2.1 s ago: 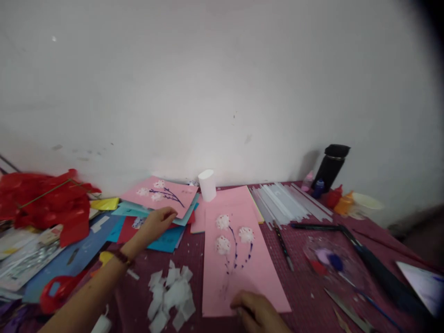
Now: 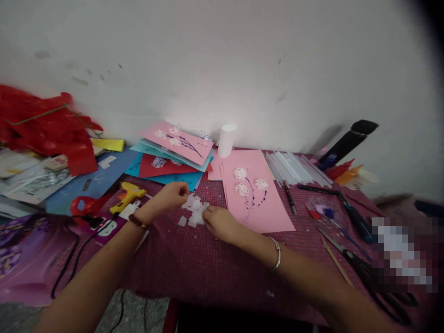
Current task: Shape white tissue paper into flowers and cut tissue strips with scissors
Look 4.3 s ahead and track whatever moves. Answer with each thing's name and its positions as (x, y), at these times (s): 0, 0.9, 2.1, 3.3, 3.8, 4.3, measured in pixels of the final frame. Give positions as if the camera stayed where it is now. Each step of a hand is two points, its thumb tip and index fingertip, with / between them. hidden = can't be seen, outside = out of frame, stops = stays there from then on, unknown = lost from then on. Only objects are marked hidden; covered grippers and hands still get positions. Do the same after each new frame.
pile of white tissue pieces: (194, 211) (196, 210) (197, 213) (204, 211) stops
white tissue paper roll: (227, 141) (227, 141) (227, 141) (227, 141) (225, 140) (252, 148)
left hand: (191, 198)/(189, 195) (176, 216)/(179, 217) (192, 207)/(188, 209) (215, 191)/(213, 189) (232, 132)/(227, 128) (279, 151)/(265, 138)
right hand: (208, 221)/(204, 222) (214, 199)/(207, 197) (211, 194)/(201, 191) (272, 230)/(264, 226) (266, 232)/(259, 228) (298, 212)/(276, 204)

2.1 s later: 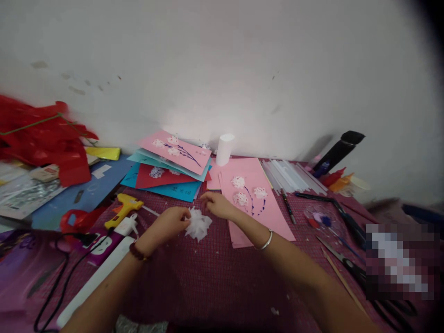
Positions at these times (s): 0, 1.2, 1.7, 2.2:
white tissue paper roll: (225, 150) (225, 150) (224, 148) (255, 158)
left hand: (191, 218)/(188, 221) (215, 201)/(212, 198) (231, 141)/(226, 138) (278, 163)/(264, 150)
right hand: (210, 204)/(200, 201) (274, 241)/(266, 237) (267, 243)/(260, 238) (299, 223)/(276, 214)

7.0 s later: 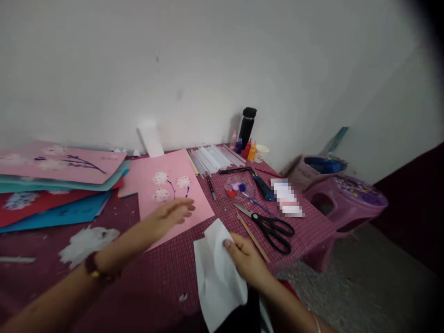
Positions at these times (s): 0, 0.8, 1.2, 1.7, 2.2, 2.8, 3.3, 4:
white tissue sheet: (219, 273) (160, 250) (169, 233) (170, 232) (161, 239) (161, 252) (165, 244) (150, 243)
left hand: (184, 213)/(181, 199) (143, 229)/(147, 221) unknown
right hand: (223, 238)/(219, 250) (154, 217)/(150, 225) (179, 210)/(179, 207) (172, 217)/(170, 213) (170, 226)/(167, 224) (165, 230)/(163, 233) (173, 221)/(173, 222) (166, 233)/(165, 224)

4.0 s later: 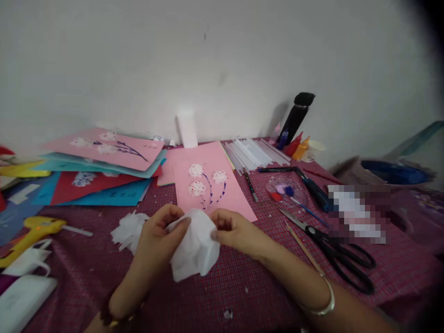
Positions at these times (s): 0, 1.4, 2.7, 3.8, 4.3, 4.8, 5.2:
white tissue sheet: (195, 243) (204, 255) (211, 248) (212, 250) (212, 248) (212, 250) (213, 252)
left hand: (189, 218)/(183, 223) (213, 228)/(210, 233) (215, 226)/(211, 237) (215, 226)/(216, 217) (213, 225)/(208, 228) (212, 222)/(215, 237) (219, 230)/(214, 240)
right hand: (211, 235)/(208, 223) (215, 223)/(216, 223) (215, 223)/(222, 222) (219, 229)/(218, 229) (216, 229)/(217, 228) (221, 230)/(222, 227) (223, 236)/(220, 233)

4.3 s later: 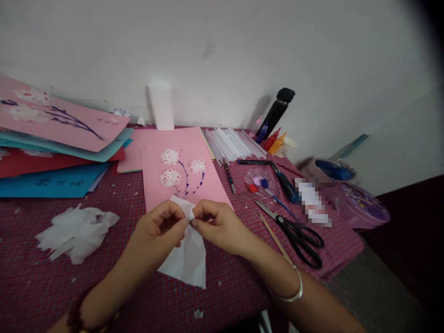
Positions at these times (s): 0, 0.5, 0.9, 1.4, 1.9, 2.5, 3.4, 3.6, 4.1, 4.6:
white tissue sheet: (186, 247) (186, 249) (187, 251) (188, 253) (189, 254) (189, 253) (168, 236) (161, 232) (159, 243) (175, 243)
left hand: (189, 222)/(182, 225) (188, 218)/(190, 235) (195, 226)/(188, 238) (192, 225)/(188, 244) (191, 233)/(190, 244) (188, 234)/(190, 241) (170, 204)/(161, 218) (160, 199)/(155, 215) (147, 198)/(147, 212) (170, 210)/(166, 188)
right hand: (192, 225)/(193, 225) (197, 226)/(199, 222) (199, 232)/(196, 229) (188, 234)/(198, 228) (195, 232)/(198, 228) (198, 231)/(198, 227) (185, 243)/(185, 234) (188, 235)/(187, 235) (182, 232)/(188, 231) (195, 217)/(198, 213)

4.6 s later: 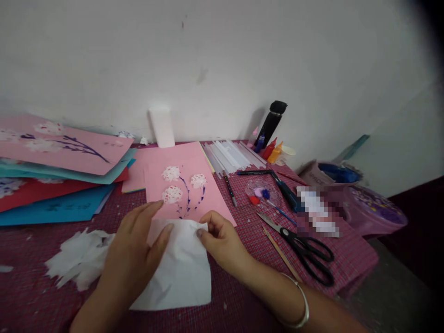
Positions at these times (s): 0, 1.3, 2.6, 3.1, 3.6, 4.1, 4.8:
white tissue sheet: (178, 265) (181, 268) (181, 268) (180, 271) (182, 264) (186, 264) (196, 295)
left hand: (172, 230)/(168, 208) (189, 245)/(189, 253) (190, 247)/(191, 252) (189, 244)/(185, 252) (180, 240)/(181, 250) (187, 246)/(184, 260) unknown
right hand: (196, 236)/(199, 232) (194, 247)/(195, 246) (195, 245)/(196, 244) (192, 251)/(191, 245) (196, 233)/(200, 237) (194, 238)/(197, 228) (227, 274)/(210, 256)

